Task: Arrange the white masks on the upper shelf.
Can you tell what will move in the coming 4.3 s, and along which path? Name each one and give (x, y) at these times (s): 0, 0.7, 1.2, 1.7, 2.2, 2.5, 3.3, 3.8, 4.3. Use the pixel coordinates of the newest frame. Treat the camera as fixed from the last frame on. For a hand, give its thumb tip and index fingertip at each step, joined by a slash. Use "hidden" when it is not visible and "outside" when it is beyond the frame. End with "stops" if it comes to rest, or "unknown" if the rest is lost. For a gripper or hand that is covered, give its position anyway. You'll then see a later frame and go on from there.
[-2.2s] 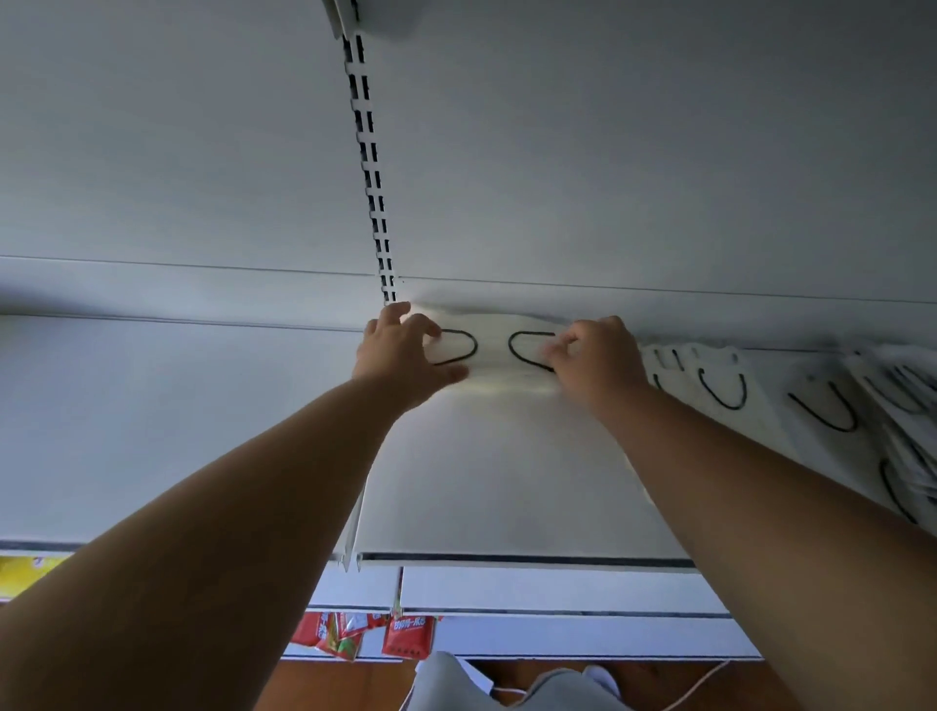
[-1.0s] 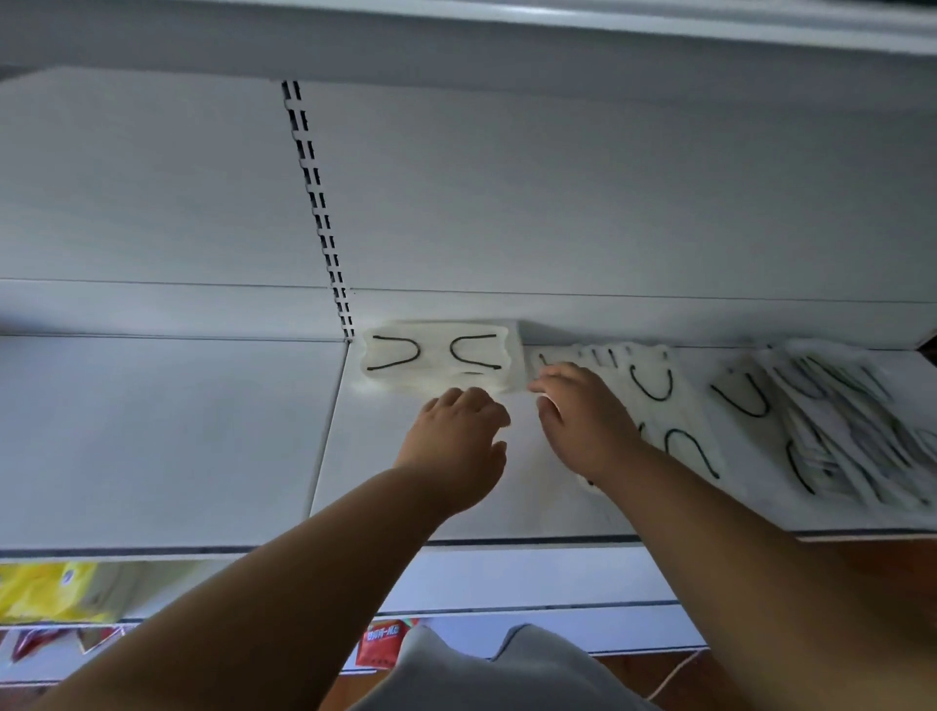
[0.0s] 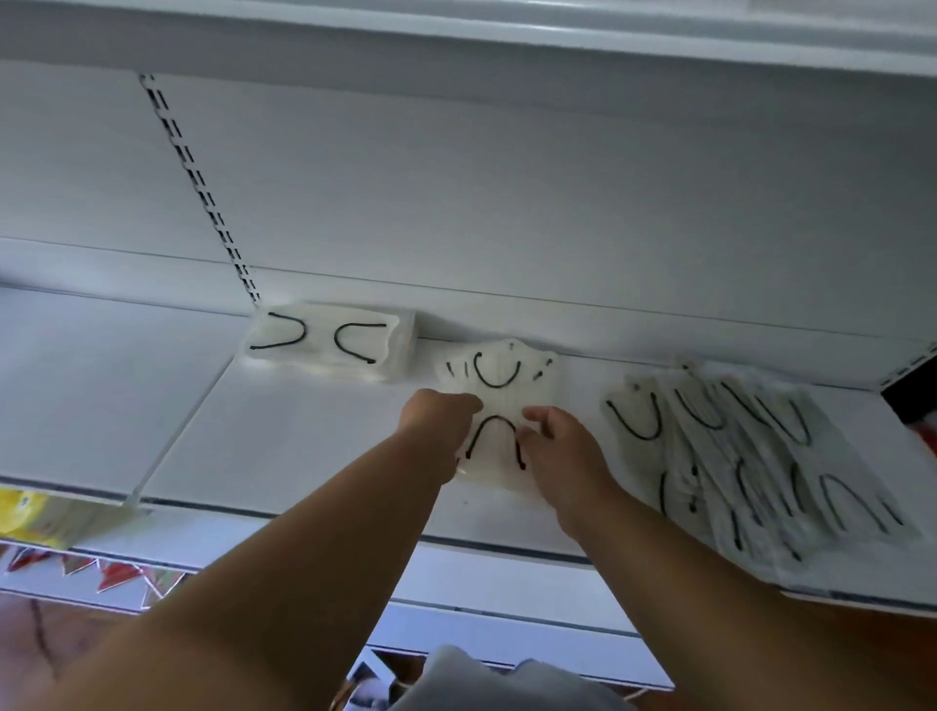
stack of white packaged masks: (325, 340) (325, 340) (325, 340) (325, 340) (325, 340) (325, 340) (325, 340) (325, 340) (296, 331)
stack of white packaged masks: (498, 406) (423, 389) (251, 351) (302, 408) (305, 404) (322, 426) (324, 406) stops
left hand: (481, 405)/(471, 413) (421, 406)/(417, 382) (193, 360)/(207, 338) (201, 434)/(199, 398) (218, 405)/(212, 379) (212, 401)/(208, 410) (254, 438)/(254, 396) (245, 388)/(240, 367) (269, 350)/(288, 318)
right hand: (523, 422)/(523, 406) (418, 402)/(437, 384) (296, 399)/(302, 375) (348, 433)/(376, 395) (342, 429)/(353, 403) (368, 419)/(387, 434) (341, 454)/(376, 417) (334, 423)/(377, 402) (368, 363)/(375, 345)

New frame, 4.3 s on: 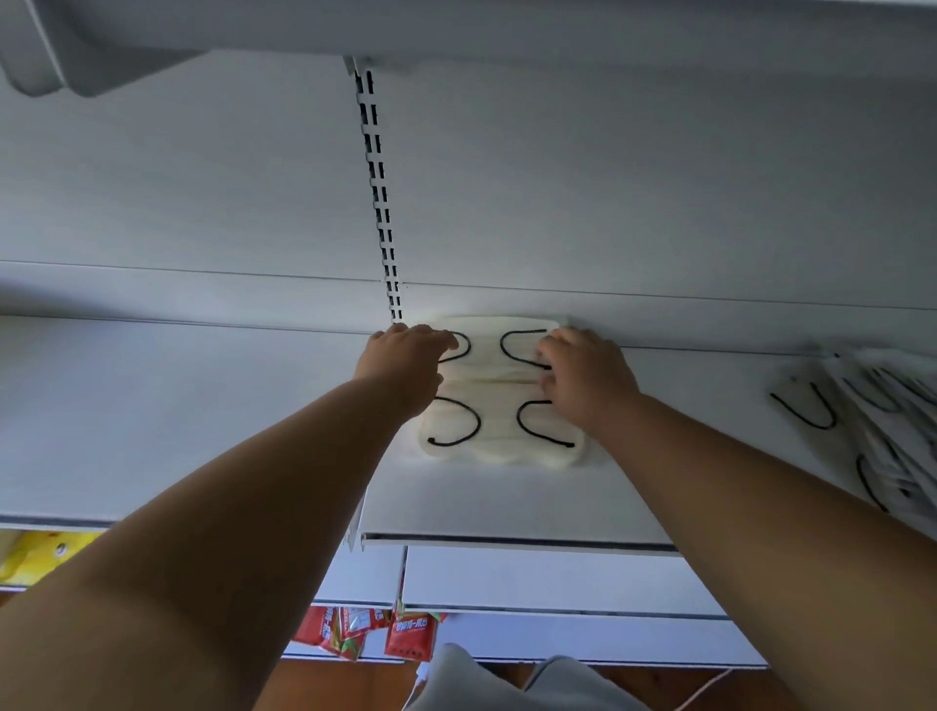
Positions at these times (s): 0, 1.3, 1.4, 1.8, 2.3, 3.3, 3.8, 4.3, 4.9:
left hand: (441, 369)/(453, 334) (451, 451)/(450, 424) (455, 450)/(451, 418) (458, 456)/(453, 402) (468, 460)/(474, 410) (451, 362)/(462, 334) (460, 357)/(476, 348) (480, 363)/(478, 329) (479, 434)/(472, 377)
right hand: (546, 375)/(543, 356) (550, 448)/(549, 439) (545, 456)/(553, 435) (528, 454)/(554, 429) (529, 464)/(548, 436) (512, 360)/(526, 333) (529, 363)/(525, 356) (498, 367)/(507, 333) (513, 400)/(523, 356)

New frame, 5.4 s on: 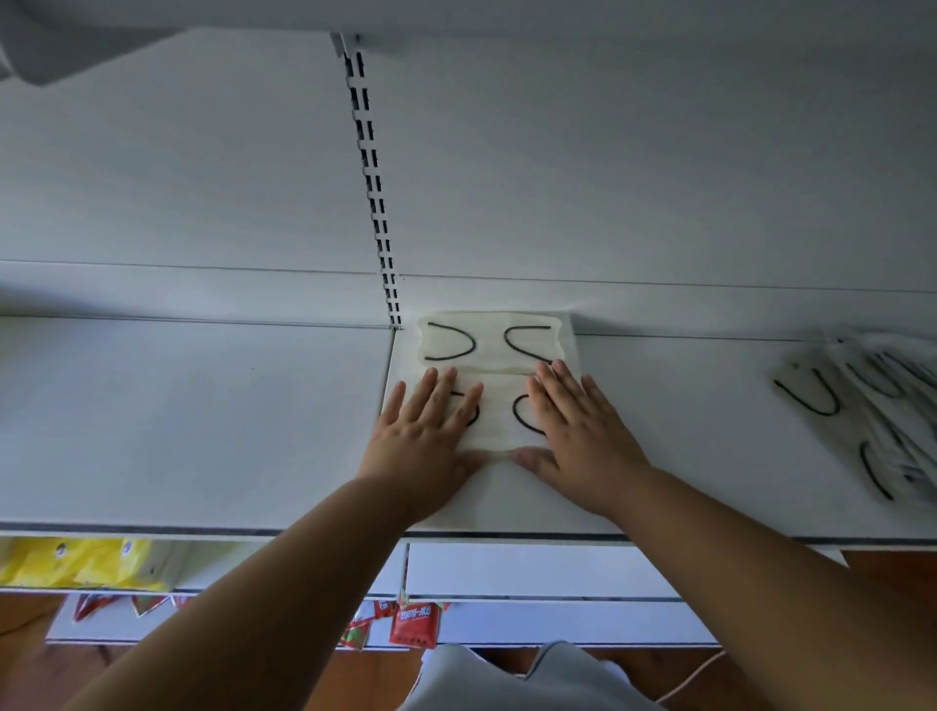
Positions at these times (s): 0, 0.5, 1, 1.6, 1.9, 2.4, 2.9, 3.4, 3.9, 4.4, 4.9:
left hand: (484, 451)/(472, 379) (443, 405)/(445, 378) (452, 371)/(462, 345) (437, 339)/(456, 326) (420, 335)/(435, 327) (451, 446)/(456, 415) (457, 449)/(453, 409) (452, 454)/(449, 406) (468, 391)/(475, 366) (491, 444)/(489, 407) (493, 449)/(488, 421)
right hand: (514, 445)/(537, 384) (533, 395)/(541, 376) (519, 374)/(528, 353) (535, 345)/(526, 323) (558, 343)/(550, 337) (532, 450)/(536, 423) (543, 451)/(554, 414) (553, 452)/(560, 422) (543, 374)/(543, 346) (528, 445)/(544, 417) (536, 447)/(549, 424)

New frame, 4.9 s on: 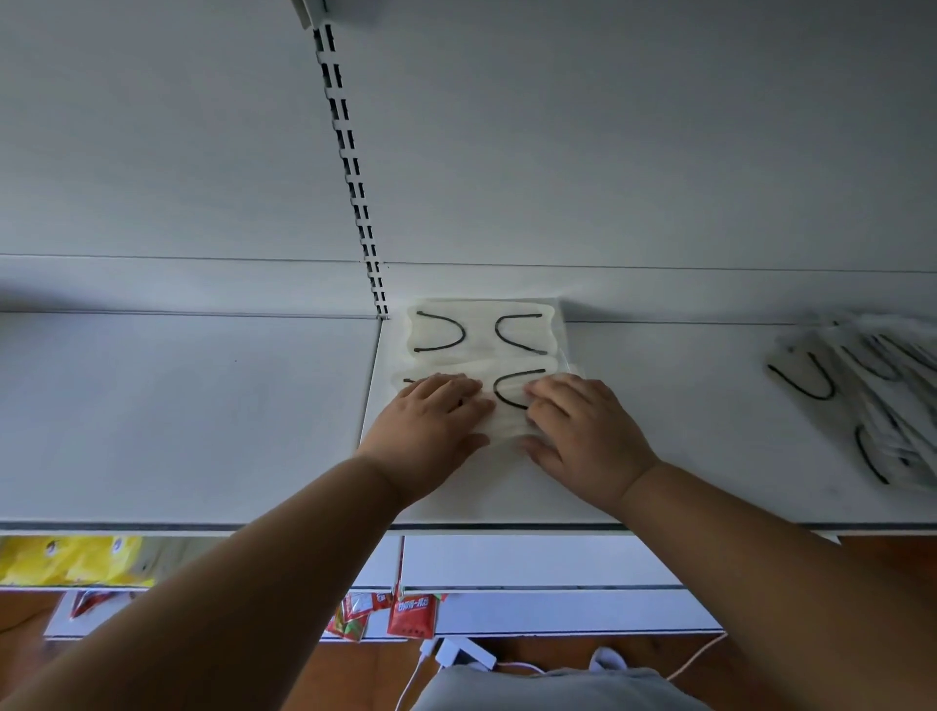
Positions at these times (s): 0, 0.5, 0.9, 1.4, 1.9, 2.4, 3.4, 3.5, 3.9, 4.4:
left hand: (480, 439)/(476, 410) (474, 422)/(471, 415) (470, 425)/(470, 375) (475, 419)/(479, 367) (474, 418)/(478, 368) (459, 443)/(453, 369) (436, 334)/(456, 303) (469, 347)/(473, 302) (471, 363)/(471, 319) (448, 348)/(455, 321)
right hand: (525, 437)/(538, 413) (526, 421)/(534, 416) (531, 428)/(529, 401) (518, 367)/(528, 364) (487, 351)/(482, 318) (490, 425)/(518, 364) (494, 335)/(506, 299) (496, 342)/(511, 304) (496, 346)/(517, 317) (508, 430)/(515, 387)

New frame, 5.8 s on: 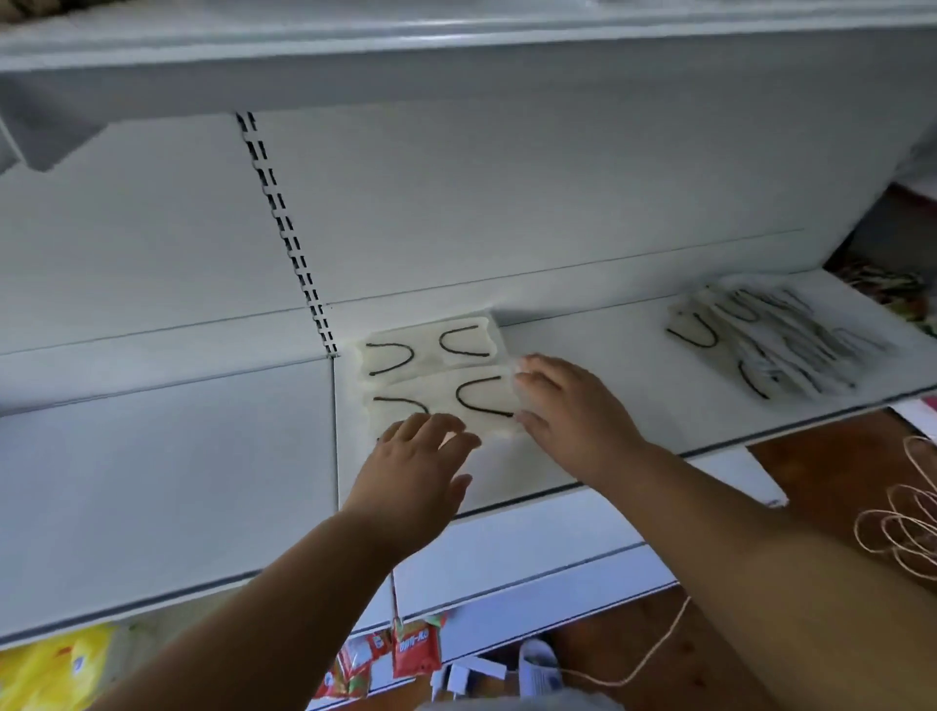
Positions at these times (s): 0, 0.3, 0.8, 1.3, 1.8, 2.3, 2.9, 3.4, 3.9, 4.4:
bunch of grey packaged masks: (732, 347) (732, 347) (732, 347) (742, 350) (738, 343) (731, 347) (664, 333) (652, 329) (653, 386) (660, 386)
left hand: (464, 488)/(469, 446) (562, 483)/(570, 447) (761, 421)/(751, 397) (784, 380)/(754, 356) (767, 332)/(738, 329) (758, 331)/(728, 330) (697, 324)/(675, 316) (630, 320)/(596, 305) (651, 414)/(595, 396) (666, 417)/(645, 383)
right hand: (524, 419)/(522, 381) (609, 410)/(610, 381) (796, 379)/(787, 345) (797, 353)/(799, 324) (798, 339)/(781, 344) (801, 338)/(780, 331) (749, 327)/(741, 293) (719, 334)/(724, 301) (716, 380)/(721, 335) (714, 374)/(726, 344)

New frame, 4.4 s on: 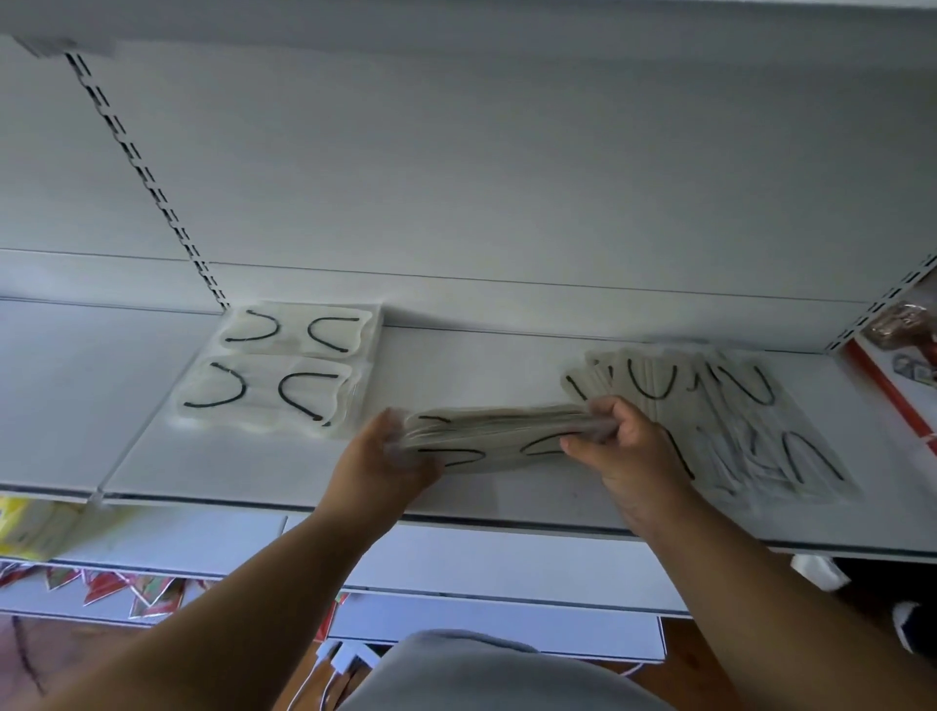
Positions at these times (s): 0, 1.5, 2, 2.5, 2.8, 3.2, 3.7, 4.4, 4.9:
bunch of grey packaged masks: (501, 437) (450, 404) (448, 430) (444, 426) (492, 402) (486, 407) (495, 428) (576, 388) (551, 364)
single grey packaged mask: hidden (522, 387) (476, 387) (527, 360) (502, 397) hidden hidden hidden hidden
left hand: (449, 472)/(432, 427) (447, 437)/(447, 398) (424, 428)/(432, 387) (437, 415)/(442, 400) (464, 418)/(452, 403) (438, 441)/(424, 404) (434, 436)/(424, 419) (498, 394)/(494, 390) (477, 369)/(461, 336)
right hand: (558, 442)/(580, 411) (570, 377)/(566, 385) (494, 344)/(493, 349) (566, 374)/(571, 369) (542, 411)/(552, 409) (529, 416)/(553, 385) (545, 434)/(551, 397) (637, 396)/(654, 405) (613, 363)/(618, 377)

